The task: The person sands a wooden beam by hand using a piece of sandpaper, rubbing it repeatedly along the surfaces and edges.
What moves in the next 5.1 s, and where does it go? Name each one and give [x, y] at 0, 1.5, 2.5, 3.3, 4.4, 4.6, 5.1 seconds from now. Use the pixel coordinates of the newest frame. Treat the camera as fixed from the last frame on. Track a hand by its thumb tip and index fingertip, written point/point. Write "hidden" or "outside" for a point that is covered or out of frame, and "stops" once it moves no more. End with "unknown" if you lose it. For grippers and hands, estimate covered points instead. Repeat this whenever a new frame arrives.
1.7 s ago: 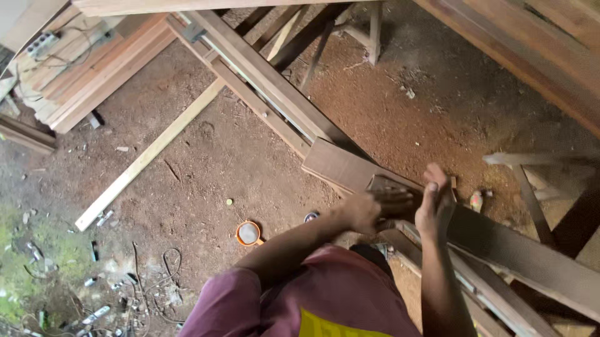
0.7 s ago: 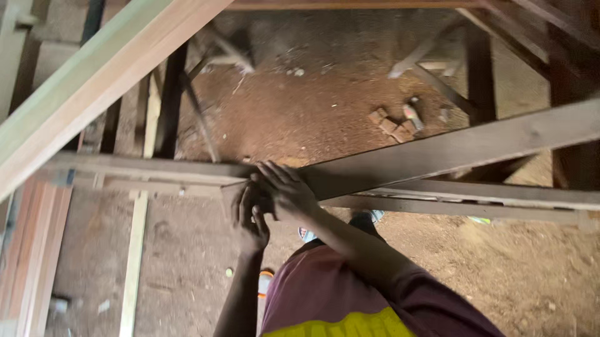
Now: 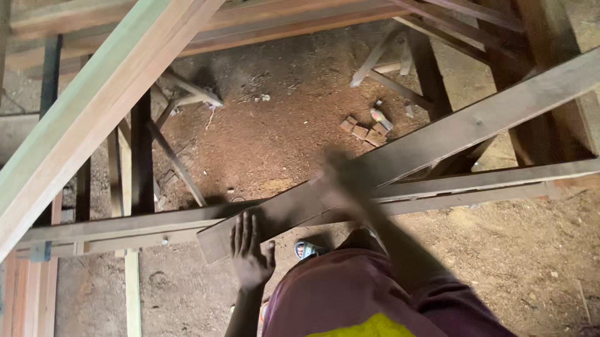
dark folded sandpaper piece: [336, 173] [391, 152] [532, 96] [421, 148] [433, 155] [447, 144] [434, 161]
left hand: [271, 239]/[252, 215] [335, 167]/[328, 167] [364, 168]/[350, 154] [393, 157]/[386, 144] [390, 164]/[378, 150] [388, 167]/[376, 153] [395, 168]/[386, 148]
right hand: [319, 175]/[323, 144] [370, 155]/[375, 117] [493, 84]/[535, 52] [408, 157]/[418, 116] [414, 165]/[425, 127] [429, 161]/[437, 126] [421, 162]/[431, 129]

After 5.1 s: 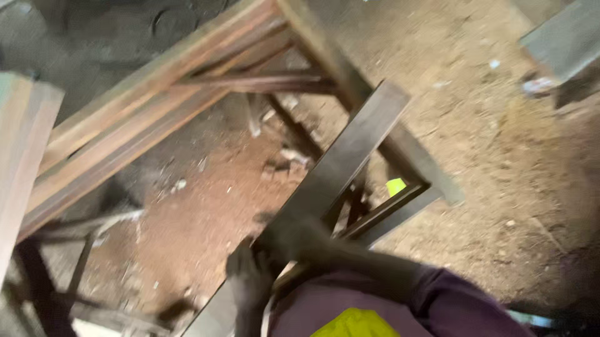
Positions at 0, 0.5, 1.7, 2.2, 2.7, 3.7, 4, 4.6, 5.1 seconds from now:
long brown wooden beam: [277, 239] [277, 238] [270, 239] [272, 235] [270, 238] [272, 236] [271, 235] [286, 212] [265, 221]
dark folded sandpaper piece: [286, 239] [321, 175] [336, 147] [329, 165] [349, 124] [296, 207] [301, 186] [285, 200] [205, 267]
left hand: [264, 252]/[248, 236] [292, 263]/[259, 226] [294, 246]/[263, 214] [293, 246]/[264, 215] [296, 245]/[265, 215] [294, 246]/[257, 215] [288, 244]/[249, 218] [303, 224]/[288, 192] [229, 246]/[190, 244]
right hand: [276, 243]/[268, 211] [304, 185]/[301, 148] [322, 147]/[327, 117] [325, 153]/[326, 121] [332, 133]/[339, 103] [291, 212]/[286, 181] [284, 196]/[286, 166] [283, 176]/[281, 164] [264, 162]/[270, 151]

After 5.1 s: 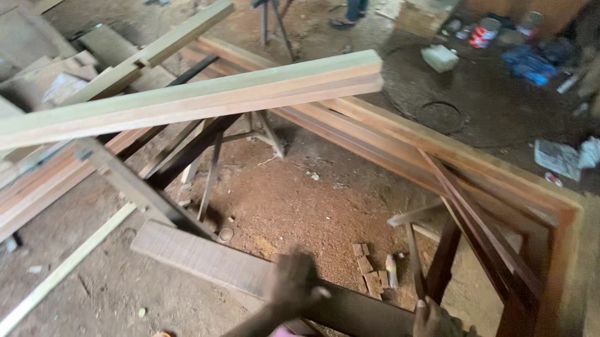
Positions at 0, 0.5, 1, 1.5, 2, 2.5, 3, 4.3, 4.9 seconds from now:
long brown wooden beam: [352, 312] [334, 296] [324, 288] [312, 284] [307, 275] [304, 280] [313, 284] [304, 277] [298, 283]
dark folded sandpaper piece: [302, 279] [286, 262] [256, 251] [236, 246] [226, 237] [205, 231] [216, 238] [237, 253] [191, 239]
left hand: [328, 295]/[316, 256] [313, 280]/[301, 251] [288, 262]/[278, 244] [257, 250]/[252, 227] [251, 241]/[239, 217] [223, 233]/[213, 219] [227, 238]/[222, 226] [231, 254]/[235, 226] [217, 245]/[205, 221]
right hand: [414, 291]/[423, 289] [364, 278]/[375, 268] [368, 257]/[378, 251] [342, 267]/[349, 259] [335, 255]/[341, 252] [337, 258]/[340, 261] [342, 267]/[350, 276] [310, 269]/[314, 249] [225, 256]/[229, 230]

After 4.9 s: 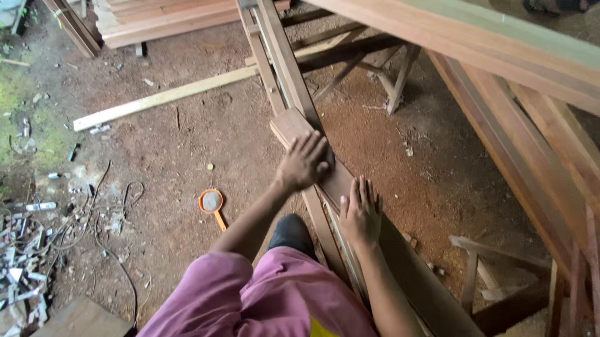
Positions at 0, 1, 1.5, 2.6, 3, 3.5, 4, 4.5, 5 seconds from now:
long brown wooden beam: [398, 262] [379, 231] [385, 249] [383, 240] [398, 267] [420, 307] [430, 312] [438, 320] [438, 320]
dark folded sandpaper piece: [316, 156] [303, 137] [307, 151] [298, 136] [304, 151] [328, 189] [333, 192] [378, 255] [411, 294]
left hand: [337, 177]/[336, 147] [322, 157]/[322, 132] [316, 164]/[323, 136] [311, 158]/[318, 130] [319, 165]/[323, 141] [332, 191]/[337, 165] [343, 194]/[353, 169] [383, 255]/[400, 232] [415, 293]/[431, 268]
right hand: [341, 192]/[355, 171] [321, 186]/[348, 164] [320, 188]/[347, 166] [316, 184]/[341, 162] [312, 187]/[340, 167] [362, 242]/[398, 227] [390, 257]/[422, 245] [405, 283]/[444, 275] [419, 312]/[457, 304]

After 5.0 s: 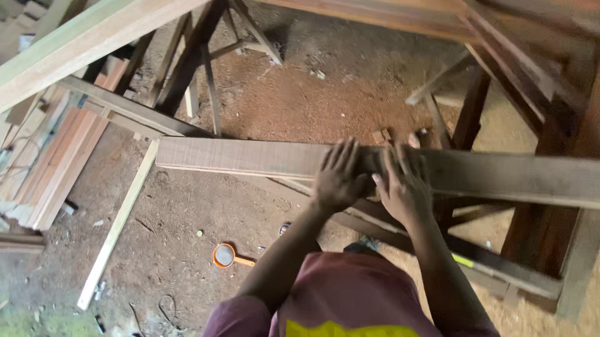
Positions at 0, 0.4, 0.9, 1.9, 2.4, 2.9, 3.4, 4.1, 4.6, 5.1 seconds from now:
long brown wooden beam: [384, 168] [384, 167] [379, 167] [388, 181] [384, 181] [379, 180] [381, 181] [385, 183] [392, 187] [395, 188]
dark folded sandpaper piece: [352, 170] [316, 157] [298, 154] [522, 183] [506, 192] [489, 190] [443, 186] outside outside outside
left hand: [353, 168]/[346, 140] [321, 152]/[316, 129] [299, 145]/[293, 125] [342, 159]/[331, 143] [339, 155]/[334, 152] [335, 156]/[332, 153] [386, 182]/[380, 151] [442, 215]/[425, 155] [484, 229]/[486, 174] [507, 227]/[511, 176]
right hand: [369, 177]/[386, 144] [373, 175]/[389, 142] [376, 183]/[393, 147] [466, 163]/[507, 139] [447, 168]/[478, 149] [458, 174]/[487, 152] [429, 180]/[441, 162] [546, 182]/[578, 165] [559, 202]/[582, 181] [574, 190]/[599, 168]

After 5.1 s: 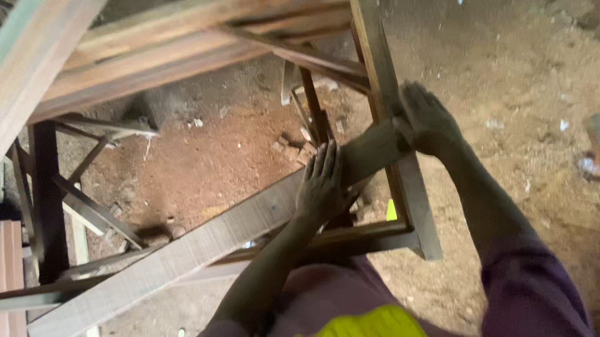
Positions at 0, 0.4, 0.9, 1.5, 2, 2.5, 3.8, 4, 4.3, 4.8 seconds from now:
long brown wooden beam: [258, 215] [253, 216] [251, 217] [247, 218] [246, 219] [242, 222] [249, 220] [248, 222] [250, 221] [252, 220]
dark folded sandpaper piece: [412, 120] [393, 139] [403, 132] [442, 152] [418, 177] [412, 176] [416, 165] [416, 163] [422, 159] [434, 153]
left hand: [359, 188]/[335, 147] [360, 186]/[336, 146] [359, 190]/[333, 147] [280, 230]/[248, 185] [297, 213]/[270, 171] [302, 217]/[271, 172] [330, 209]/[314, 163] [327, 210]/[308, 160] stops
right hand: [385, 128]/[389, 101] [387, 121]/[396, 86] [380, 134]/[389, 104] [434, 135]/[448, 135] [409, 182]/[414, 172] [391, 180]/[394, 173] [404, 177]/[406, 167] [402, 174]/[406, 166] [408, 170]/[411, 165] [407, 167]/[410, 161]

